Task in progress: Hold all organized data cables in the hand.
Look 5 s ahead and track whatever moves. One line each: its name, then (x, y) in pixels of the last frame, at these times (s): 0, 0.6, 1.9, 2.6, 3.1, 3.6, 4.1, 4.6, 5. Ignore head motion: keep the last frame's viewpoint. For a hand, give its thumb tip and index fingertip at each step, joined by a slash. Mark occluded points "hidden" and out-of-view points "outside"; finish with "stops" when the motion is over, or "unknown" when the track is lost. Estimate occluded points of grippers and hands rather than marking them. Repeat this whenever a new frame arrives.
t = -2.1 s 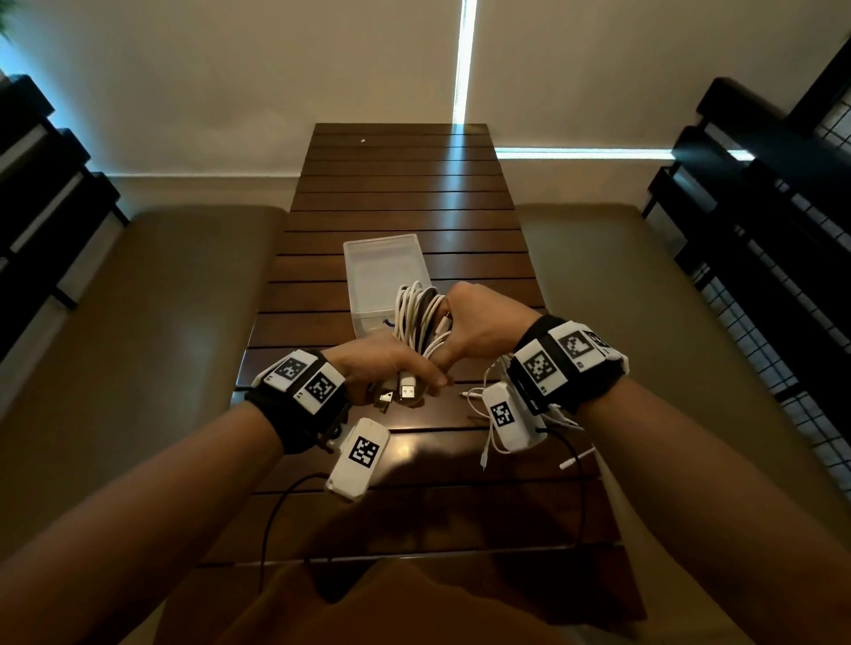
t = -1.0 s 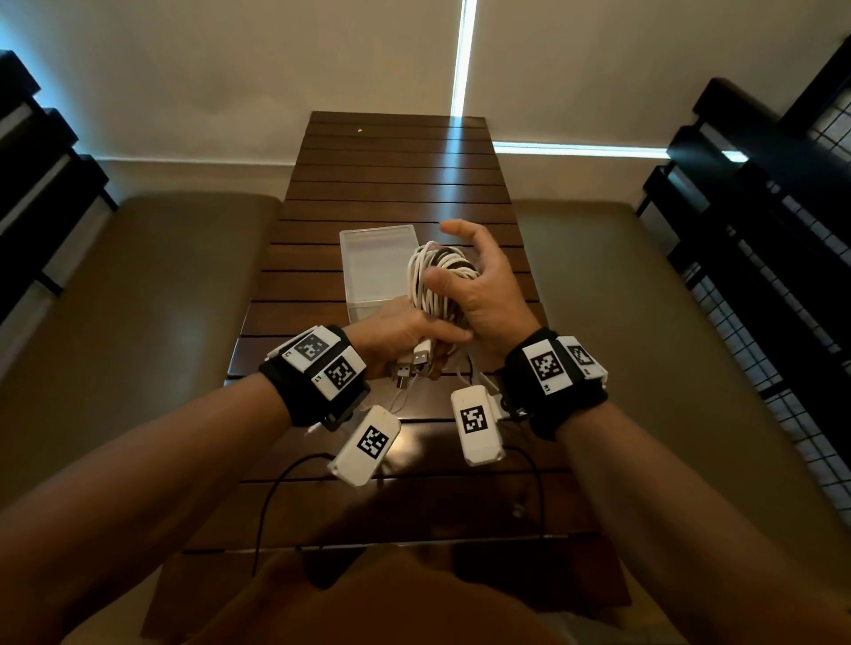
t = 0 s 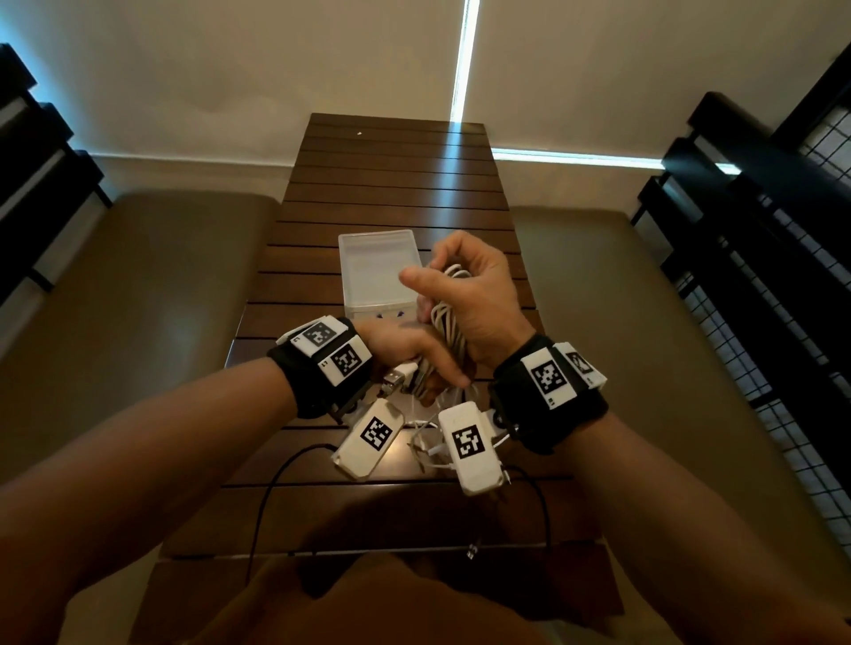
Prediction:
bundle of coiled data cables: (445, 326) (428, 321) (380, 285) (359, 297) (386, 309) (391, 296) (392, 290) (407, 279) (414, 276)
left hand: (474, 391)/(457, 390) (455, 367)/(476, 336) (405, 250)/(405, 270) (360, 259)/(366, 275) (417, 304)/(417, 330) (422, 336)/(424, 331) (427, 322)/(433, 309) (438, 314)/(444, 299) (440, 313)/(449, 307)
right hand: (403, 274)/(432, 271) (393, 266)/(426, 264) (402, 345)/(389, 297) (414, 357)/(410, 333) (413, 307)/(415, 313) (397, 290)/(408, 291) (393, 287)/(415, 254) (416, 252)/(410, 239) (428, 236)/(423, 215)

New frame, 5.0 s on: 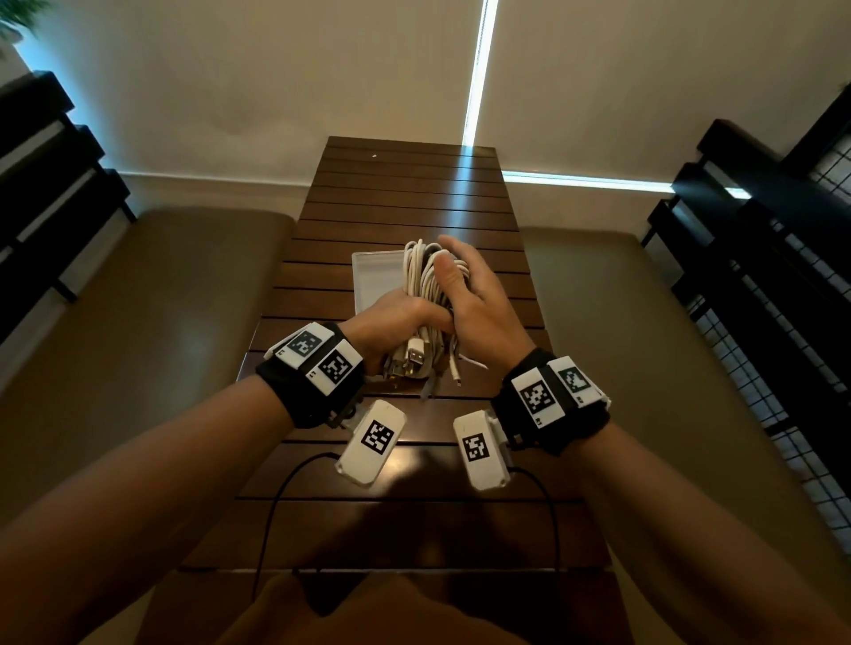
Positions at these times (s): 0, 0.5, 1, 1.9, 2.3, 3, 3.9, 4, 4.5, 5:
bundle of coiled data cables: (425, 295) (436, 342) (439, 366) (435, 345) (353, 303) (402, 353) (383, 339) (386, 339) (403, 339) (385, 356)
left hand: (450, 331)/(459, 326) (463, 371)/(473, 365) (469, 376)/(484, 365) (472, 379)/(480, 371) (376, 279)/(393, 292) (437, 332)/(437, 358) (427, 327)/(428, 338) (431, 333)/(435, 341) (437, 353)/(436, 351) (417, 372)/(426, 349)
right hand: (440, 257)/(436, 237) (405, 289)/(397, 273) (406, 317)/(403, 296) (427, 276)/(414, 257) (397, 433)/(402, 438) (417, 309)/(420, 306) (426, 367)/(428, 365) (420, 364)/(428, 355) (411, 379)/(408, 369) (419, 313)/(417, 318)

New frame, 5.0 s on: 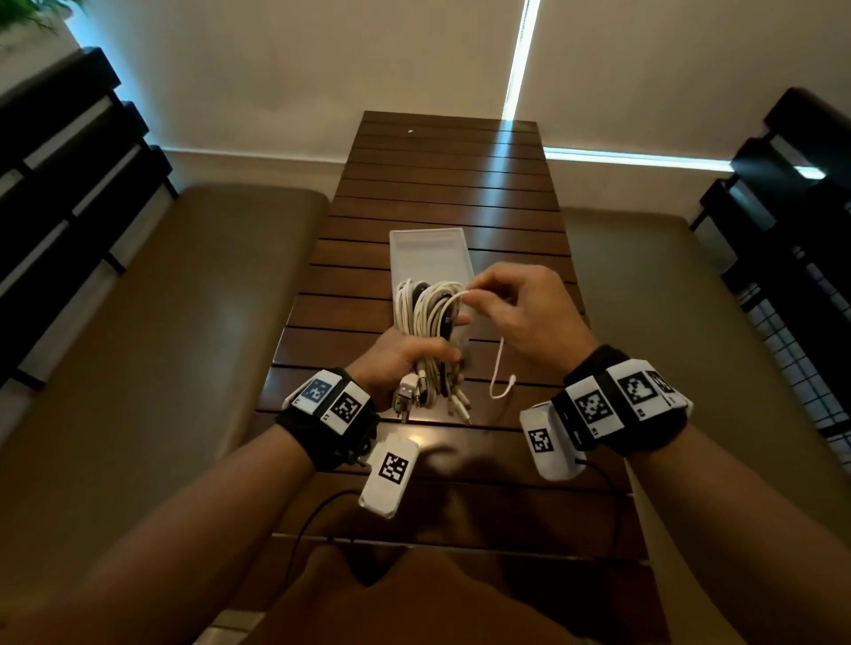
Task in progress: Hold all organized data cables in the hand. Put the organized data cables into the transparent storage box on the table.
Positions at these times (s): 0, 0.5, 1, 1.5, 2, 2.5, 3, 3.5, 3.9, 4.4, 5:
bundle of coiled data cables: (427, 335) (428, 340) (429, 331) (376, 322) (417, 376) (422, 366) (435, 333) (420, 352) (415, 310) (413, 312) (434, 386)
clear drawer with yellow handle: (438, 350) (438, 350) (438, 350) (438, 350) hidden hidden hidden hidden (438, 341) (432, 362) (441, 391)
left hand: (460, 353)/(468, 330) (459, 363)/(467, 352) (460, 357)/(467, 349) (408, 332)/(399, 329) (445, 372)/(447, 383) (449, 390)/(454, 379) (456, 379)/(457, 348) (436, 385)/(437, 362) (413, 340)/(420, 315) (418, 343)/(422, 301) (429, 400)/(445, 332)
right hand: (464, 293)/(461, 298) (450, 296)/(454, 297) (460, 289)/(427, 302) (428, 404)/(435, 418) (430, 320)/(436, 332) (441, 320)/(419, 318) (401, 318)/(422, 346) (427, 317)/(415, 330) (434, 386)/(429, 357) (434, 402)/(436, 381) (467, 345)/(453, 365)

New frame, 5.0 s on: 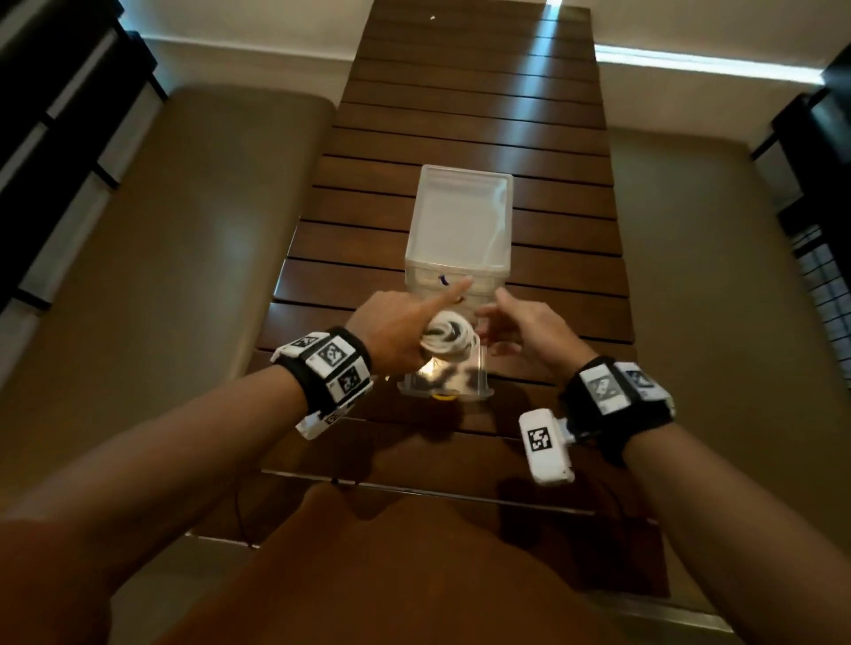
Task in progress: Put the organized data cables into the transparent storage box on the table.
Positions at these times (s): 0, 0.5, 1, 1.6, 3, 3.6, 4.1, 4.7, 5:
bundle of coiled data cables: (448, 336) (473, 396) (475, 342) (457, 337) (464, 344) (461, 353) (467, 356) (467, 351) (467, 346)
left hand: (442, 351)/(464, 276) (455, 381)/(504, 313) (445, 289)/(465, 226) (448, 288)/(457, 249) (466, 339)/(445, 331) (460, 319)/(448, 331) (467, 324)/(449, 332) (478, 334)/(448, 350) (468, 336)/(446, 347)
right hand: (489, 292)/(471, 314) (431, 404)/(430, 353) (473, 382)/(475, 374) (444, 371)/(464, 365) (457, 355)/(491, 317) (479, 326)/(480, 321) (495, 334)/(493, 322) (459, 372)/(478, 326) (454, 373)/(465, 336)

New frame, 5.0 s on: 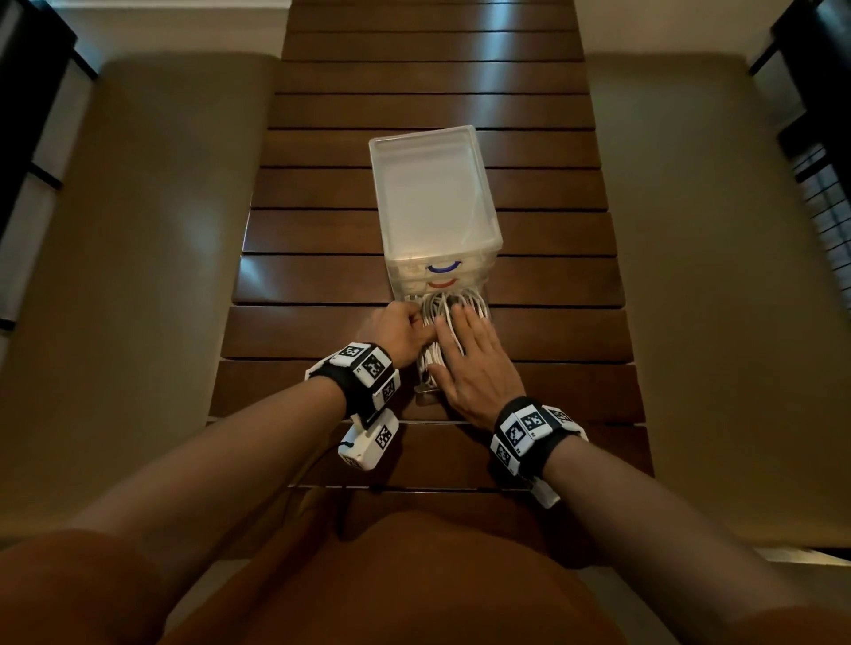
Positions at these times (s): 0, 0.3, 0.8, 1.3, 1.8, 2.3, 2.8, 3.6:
bundle of coiled data cables: (444, 332) (441, 331) (436, 330) (435, 320) (439, 311) (443, 302) (433, 309) (423, 292)
clear drawer with yellow handle: (433, 359) (433, 359) (432, 349) (429, 346) (432, 330) (434, 322) (431, 320) (419, 299)
left hand: (443, 322)/(420, 337) (460, 257)/(452, 223) (447, 259)/(459, 206) (448, 252)/(460, 200) (450, 247)/(459, 198) stops
right hand: (432, 364)/(441, 320) (435, 363)/(443, 311) (437, 347)/(445, 303) (434, 330)/(436, 295) (412, 365)/(427, 309) (420, 367)/(423, 314) (425, 346)/(449, 278) (439, 309)/(434, 301)

